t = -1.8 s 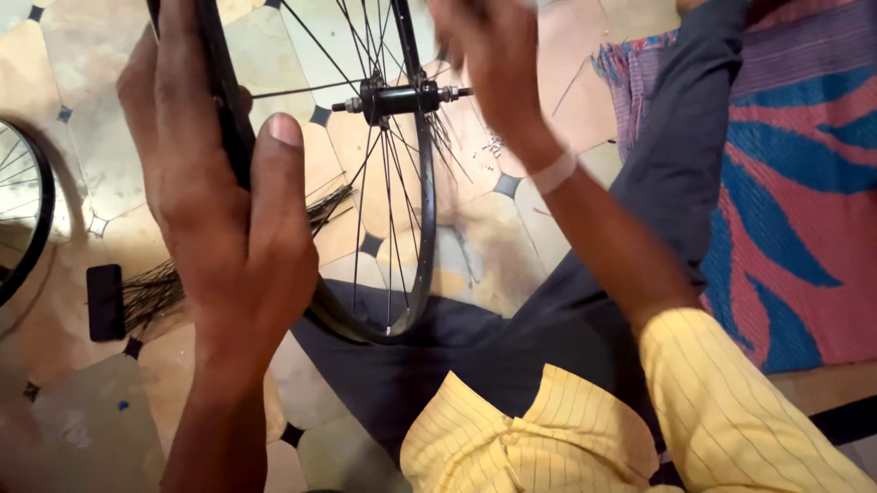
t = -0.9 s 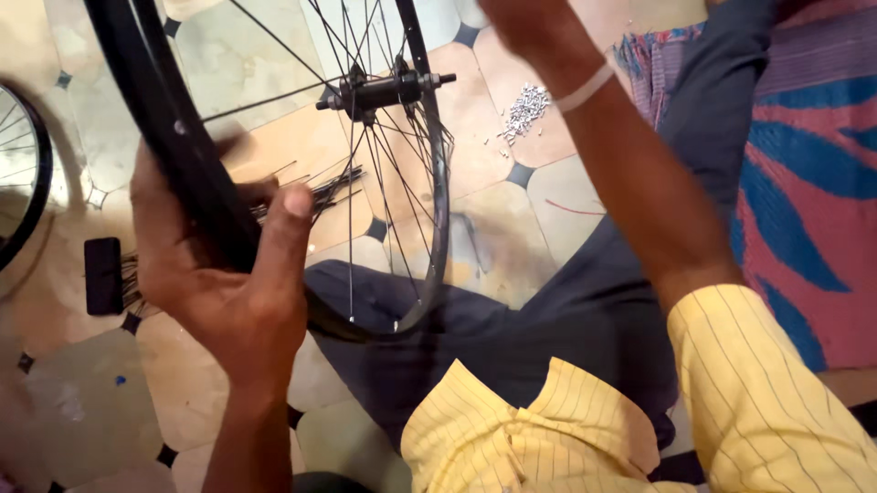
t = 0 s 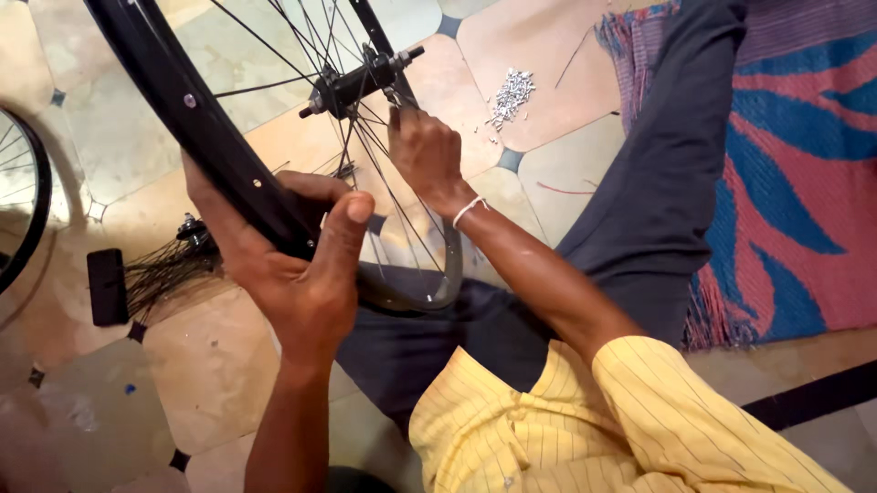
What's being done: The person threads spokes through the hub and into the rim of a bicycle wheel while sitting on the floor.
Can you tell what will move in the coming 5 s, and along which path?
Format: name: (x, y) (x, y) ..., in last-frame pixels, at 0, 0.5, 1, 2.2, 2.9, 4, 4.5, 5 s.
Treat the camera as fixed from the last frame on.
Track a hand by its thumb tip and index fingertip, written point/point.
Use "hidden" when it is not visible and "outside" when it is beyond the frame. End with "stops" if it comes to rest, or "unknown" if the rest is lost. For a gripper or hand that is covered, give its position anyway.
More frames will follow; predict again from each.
black spoked bicycle wheel: (336, 92) (339, 89) (351, 94) (316, 109) (294, 117) (295, 156) (242, 174) (286, 147)
left hand: (358, 189)/(200, 139) (348, 183)/(196, 126) (373, 210)/(298, 144) (397, 221)/(330, 191) (414, 234)/(349, 194) (413, 243)/(343, 201) (260, 226)/(240, 184) (256, 248)/(243, 181)
right hand: (392, 113)/(402, 117) (406, 139)/(415, 146) (380, 176)/(341, 103) (512, 117)/(514, 106) (508, 69)/(521, 68) (296, 224)/(225, 208) (347, 181)/(329, 186) (333, 209)/(288, 168)

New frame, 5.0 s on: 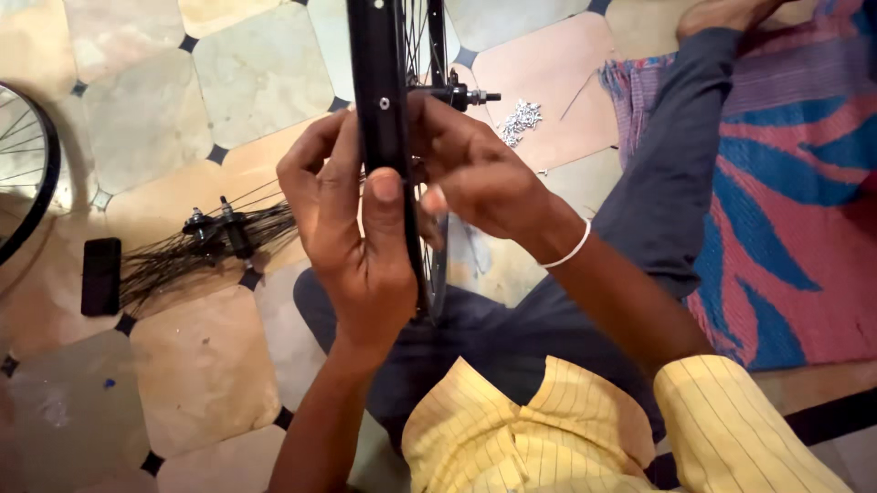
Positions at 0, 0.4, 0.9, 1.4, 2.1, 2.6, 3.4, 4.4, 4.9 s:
black spoked bicycle wheel: (404, 99) (409, 100) (406, 97) (408, 97) (431, 100) (446, 91) (446, 105) (394, 114) (417, 107)
left hand: (388, 176)/(370, 120) (388, 181)/(373, 123) (387, 174)/(373, 124) (395, 165)/(372, 113) (481, 240)/(423, 188) (472, 238)/(416, 191) (527, 236)/(481, 188) (396, 197)/(370, 150) (390, 212)/(373, 164)
right hand: (424, 167)/(376, 129) (426, 164)/(380, 151) (422, 172)/(377, 146) (422, 176)/(397, 138) (466, 135)/(466, 116) (549, 175)/(561, 168) (533, 145)/(521, 128) (439, 165)/(407, 153) (421, 194)/(372, 163)

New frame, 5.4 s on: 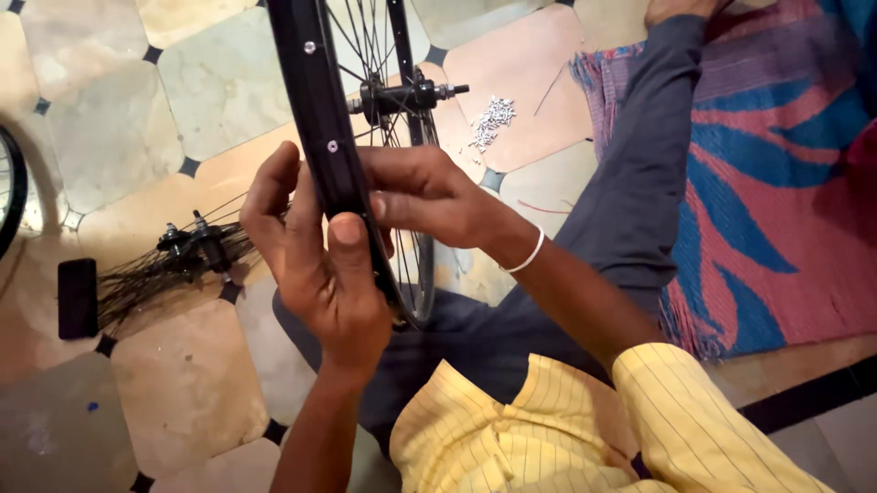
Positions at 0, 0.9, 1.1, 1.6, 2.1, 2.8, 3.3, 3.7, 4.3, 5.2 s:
black spoked bicycle wheel: (373, 101) (373, 106) (371, 104) (371, 106) (373, 103) (369, 108) (371, 100) (387, 93) (389, 88) (385, 98)
left hand: (343, 220)/(320, 166) (342, 225)/(318, 159) (342, 221)/(317, 164) (343, 221)/(320, 165) (345, 219)/(319, 165) (333, 213)/(309, 159) (362, 264)/(362, 257) (405, 205)/(328, 158) (423, 220)/(343, 167) (442, 220)/(372, 195)
right hand: (372, 208)/(324, 169) (371, 223)/(325, 183) (376, 216)/(333, 179) (375, 224)/(332, 180) (368, 213)/(326, 170) (372, 216)/(331, 175) (454, 119)/(455, 103) (433, 178)/(417, 165) (408, 115)/(420, 128) (500, 161)/(505, 154)

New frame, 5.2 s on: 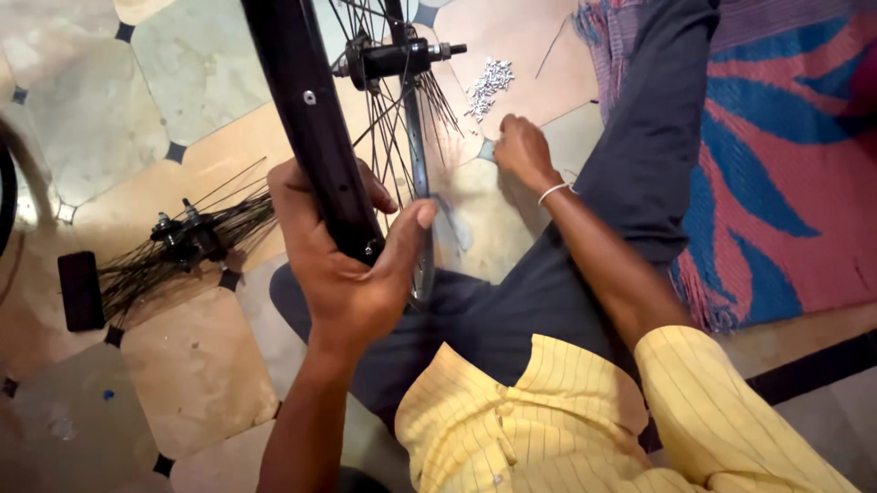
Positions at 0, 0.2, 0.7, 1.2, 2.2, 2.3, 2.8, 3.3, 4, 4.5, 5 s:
black spoked bicycle wheel: (362, 64) (359, 59) (356, 75) (339, 99) (410, 71) (411, 78) (411, 87) (402, 86) (358, 72) (356, 69) (342, 72)
left hand: (433, 202)/(354, 177) (431, 195)/(359, 185) (470, 196)/(398, 158) (469, 192)/(403, 168) (389, 148)/(377, 111) (388, 148)/(377, 110) (378, 142)/(365, 103) (332, 180)/(322, 144) (329, 257)/(328, 233) (395, 231)/(315, 195) (390, 208)/(330, 200)
right hand: (498, 131)/(502, 124) (496, 141)/(500, 134) (527, 13)/(500, 5) (379, 181)/(300, 159) (365, 188)/(340, 179) (374, 206)/(332, 160) (364, 174)/(328, 176) (362, 203)/(314, 170) (396, 160)/(370, 131) (369, 156)/(366, 138) (477, 145)/(483, 132)

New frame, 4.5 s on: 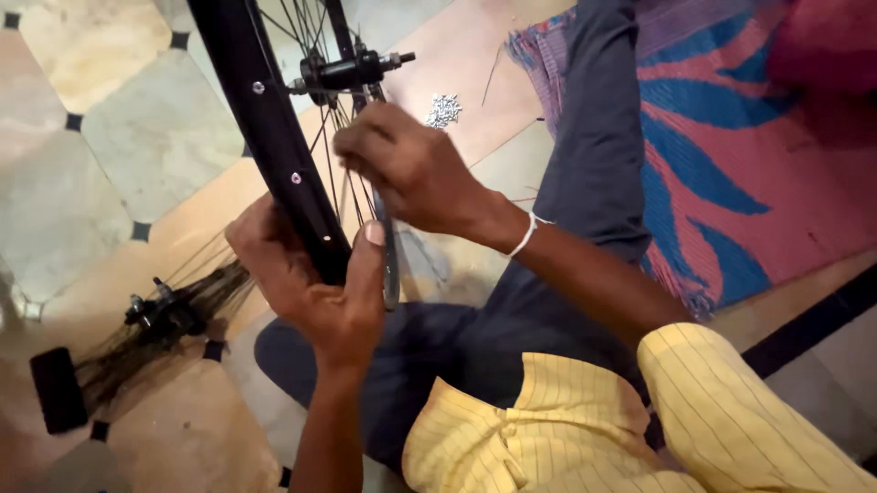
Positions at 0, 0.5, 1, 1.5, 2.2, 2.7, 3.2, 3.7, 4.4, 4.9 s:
black spoked bicycle wheel: (321, 77) (309, 79) (276, 107) (297, 118) (301, 114) (287, 125) (271, 126) (286, 121) stops
left hand: (378, 225)/(298, 199) (370, 201)/(313, 200) (387, 216)/(311, 189) (423, 204)/(359, 180) (428, 217)/(357, 167) (297, 216)/(269, 181) (274, 257)/(239, 208) (275, 252)/(240, 205) (270, 254)/(236, 208) (276, 255)/(234, 210)
right hand: (345, 163)/(339, 145) (448, 151)/(452, 139) (448, 145)/(448, 131) (381, 161)/(336, 148) (332, 208)/(292, 206) (343, 171)/(318, 157) (329, 246)/(279, 211) (327, 248)/(277, 200) (329, 253)/(291, 209) (325, 244)/(275, 205)

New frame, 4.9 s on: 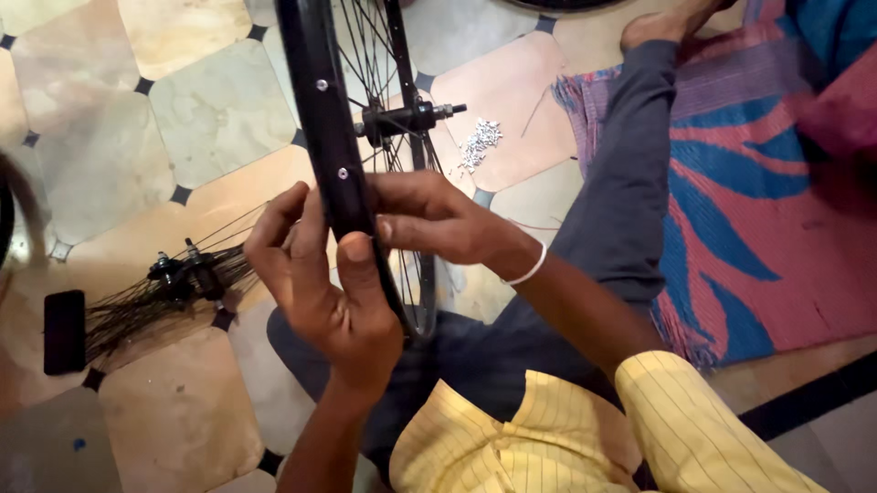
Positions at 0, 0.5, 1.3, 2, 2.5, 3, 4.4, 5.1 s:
black spoked bicycle wheel: (374, 123) (376, 124) (373, 133) (375, 118) (390, 104) (412, 92) (415, 104) (381, 95)
left hand: (355, 234)/(322, 190) (350, 227)/(321, 191) (340, 196)/(325, 144) (366, 227)/(354, 216) (417, 216)/(354, 176) (433, 237)/(360, 184) (435, 219)/(377, 195) (416, 208)/(368, 191)

